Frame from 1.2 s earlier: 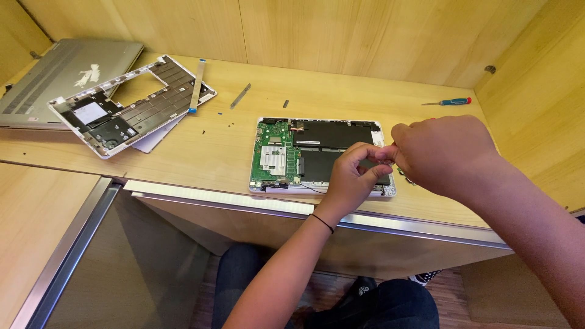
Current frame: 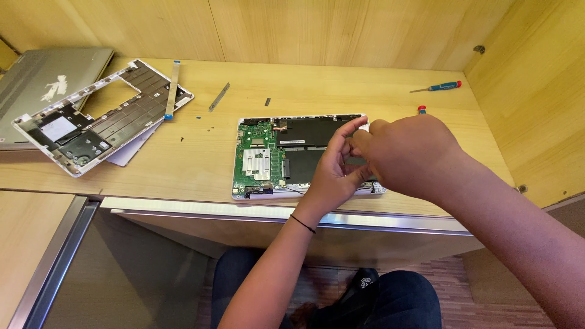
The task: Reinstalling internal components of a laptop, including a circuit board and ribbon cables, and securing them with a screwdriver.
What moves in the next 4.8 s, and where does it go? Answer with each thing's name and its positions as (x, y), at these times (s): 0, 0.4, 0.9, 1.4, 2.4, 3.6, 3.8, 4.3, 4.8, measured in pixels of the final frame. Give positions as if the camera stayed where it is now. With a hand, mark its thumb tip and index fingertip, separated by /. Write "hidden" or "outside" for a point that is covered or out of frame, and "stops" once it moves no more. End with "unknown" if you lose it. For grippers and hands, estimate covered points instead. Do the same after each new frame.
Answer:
red-handled screwdriver: hidden hidden hidden (365, 170) (364, 164) (464, 167) (470, 171) (450, 166) (440, 164)
thin black speaker wire: (298, 192) (298, 192) (298, 192) (298, 192) (289, 197) (280, 208) (279, 206) (287, 200) (312, 196)
left hand: (378, 166)/(362, 119) (375, 167)/(360, 122) (379, 163)/(367, 131) (217, 172)/(224, 168) (261, 208)/(259, 205) (254, 199)/(258, 192) (255, 202)/(260, 196) (256, 193)/(254, 186) (256, 195)/(257, 197)
right hand: (380, 161)/(374, 147) (390, 168)/(371, 159) (396, 163)/(372, 157) (369, 162)/(364, 158) (369, 159)/(375, 154) (480, 170)/(480, 170) (483, 178)/(483, 174) (460, 173)/(469, 162) (272, 199)/(271, 194)

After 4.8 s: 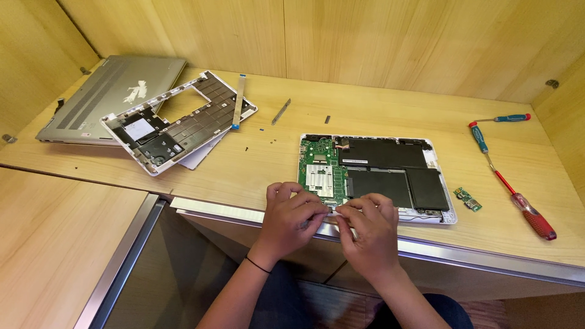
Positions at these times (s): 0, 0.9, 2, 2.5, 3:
thin black speaker wire: (402, 220) (397, 211) (410, 208) hidden hidden
left hand: (323, 211)/(326, 212) (328, 206)/(327, 206) (325, 205)/(323, 196) (329, 211)/(322, 154) (328, 194)/(328, 158)
right hand: (338, 216)/(338, 210) (339, 210)/(340, 207) (340, 207)/(338, 197) (339, 206)/(336, 172) (340, 194)/(336, 181)

